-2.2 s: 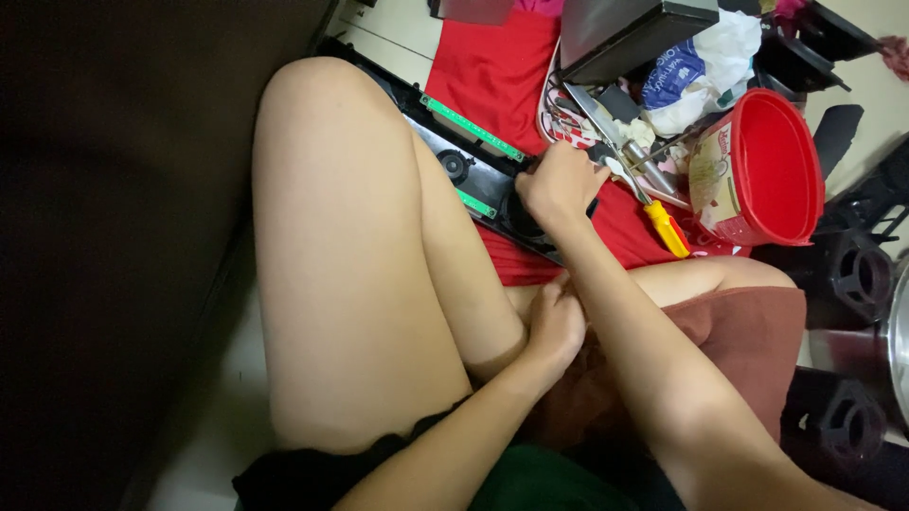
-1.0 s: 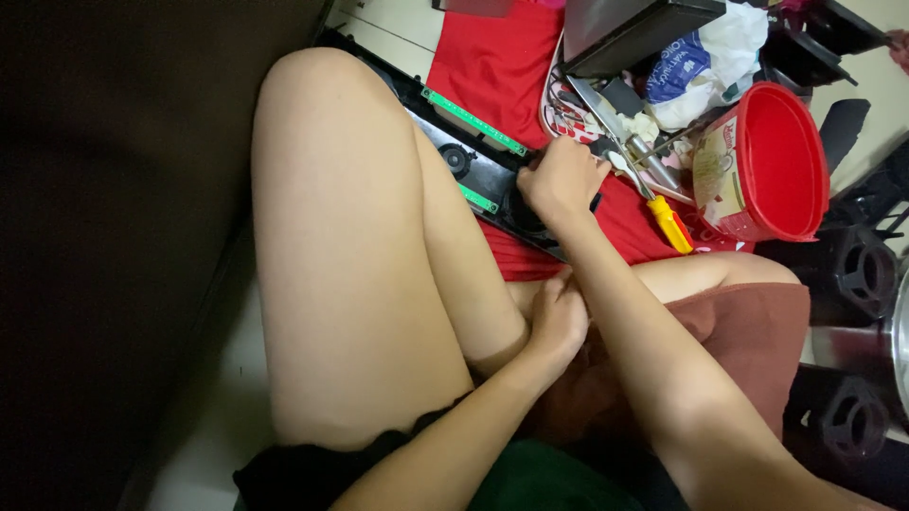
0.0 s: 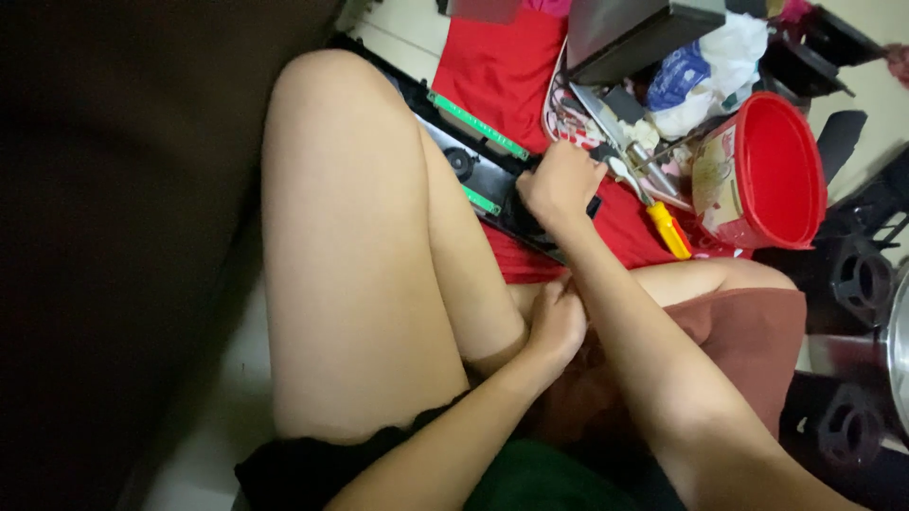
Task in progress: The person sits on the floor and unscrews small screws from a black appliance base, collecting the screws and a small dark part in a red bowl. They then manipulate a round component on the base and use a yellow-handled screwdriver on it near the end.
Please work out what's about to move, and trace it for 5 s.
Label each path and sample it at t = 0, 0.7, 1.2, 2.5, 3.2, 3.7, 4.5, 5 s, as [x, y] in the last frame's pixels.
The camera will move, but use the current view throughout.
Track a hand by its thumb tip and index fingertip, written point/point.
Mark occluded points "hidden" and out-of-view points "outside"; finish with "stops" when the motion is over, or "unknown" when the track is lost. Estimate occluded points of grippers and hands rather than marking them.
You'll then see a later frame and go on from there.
black plastic speaker panel with green strips: [460, 163] [460, 163] [495, 190] [694, 154] outside outside [661, 152] [629, 176]
left hand: [568, 295]/[577, 276] [533, 271]/[551, 286] [564, 282]/[583, 299] [719, 246]/[653, 204] [743, 354]/[854, 282] [749, 350]/[821, 273] [660, 211]/[604, 188] [636, 208]/[584, 194]
right hand: [538, 178]/[551, 167] [589, 238]/[591, 247] [586, 241]/[580, 262] [764, 316]/[722, 305] [611, 264]/[587, 255] [606, 271]/[596, 265] [728, 313]/[697, 316] [710, 320]/[686, 300]

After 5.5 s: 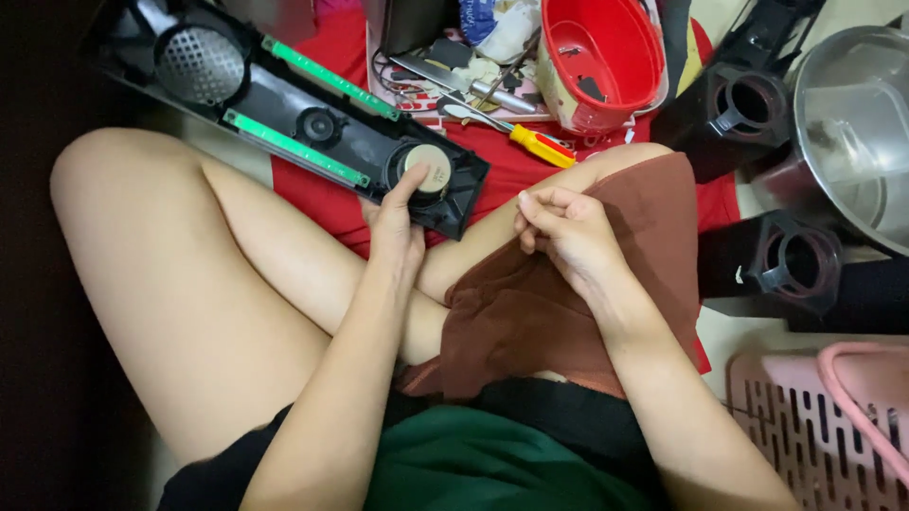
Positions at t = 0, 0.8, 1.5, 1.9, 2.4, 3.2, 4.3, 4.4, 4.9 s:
black plastic speaker panel with green strips: [313, 125] [315, 171] [326, 168] [331, 180] stops
left hand: [427, 158]/[384, 162] [392, 157]/[375, 176] [390, 188]/[392, 199] [411, 191]/[409, 211] [459, 226]/[476, 229] [463, 226]/[474, 232] [464, 254]/[477, 263] [460, 258]/[471, 273] [461, 262]/[469, 273]
right hand: [523, 195]/[519, 202] [504, 209]/[504, 199] [498, 215]/[497, 206] [497, 215]/[492, 210] [471, 234]/[472, 225] [469, 241]/[470, 230] [454, 193]/[459, 187] [449, 193]/[450, 191] [449, 199]/[446, 196]

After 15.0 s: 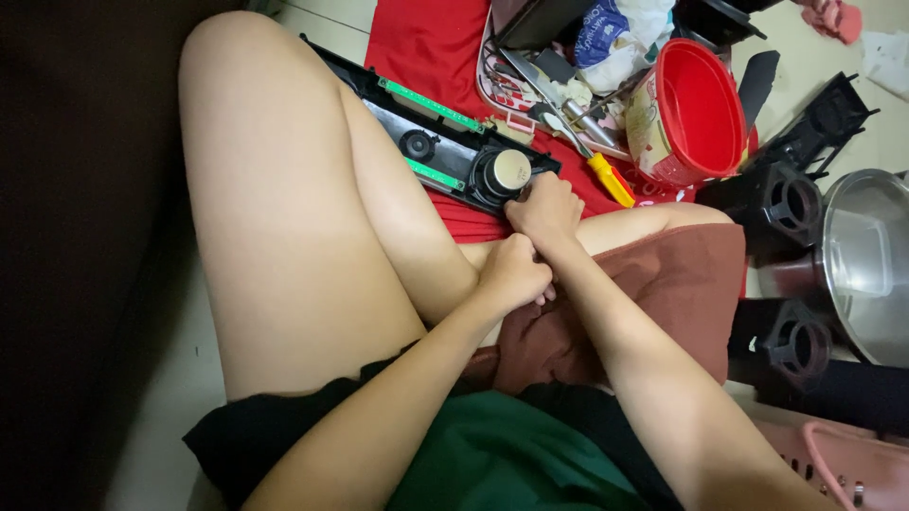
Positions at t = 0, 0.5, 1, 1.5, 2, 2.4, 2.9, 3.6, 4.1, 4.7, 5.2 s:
yellow-handled screwdriver: [598, 163] [598, 163] [598, 163] [598, 163] [612, 166] [598, 173] [673, 187] [596, 209] [582, 203] [583, 206] [584, 216]
left hand: [540, 270]/[547, 285] [544, 278]/[546, 287] [545, 279]/[548, 295] [550, 275]/[550, 289] [565, 270]/[559, 290] [525, 209]/[515, 214] [511, 213]/[511, 147] [496, 205]/[503, 153] [492, 197]/[504, 154] [490, 196]/[504, 159] [493, 209]/[500, 158]
right hand: [519, 208]/[523, 207] [514, 212]/[525, 206] [521, 202]/[520, 208] [531, 196]/[540, 196] [610, 199]/[635, 182] [608, 199]/[623, 175] [672, 210]/[701, 199] [620, 191]/[633, 201] [603, 185]/[617, 195] [589, 209]/[595, 183] [593, 212]/[617, 213]

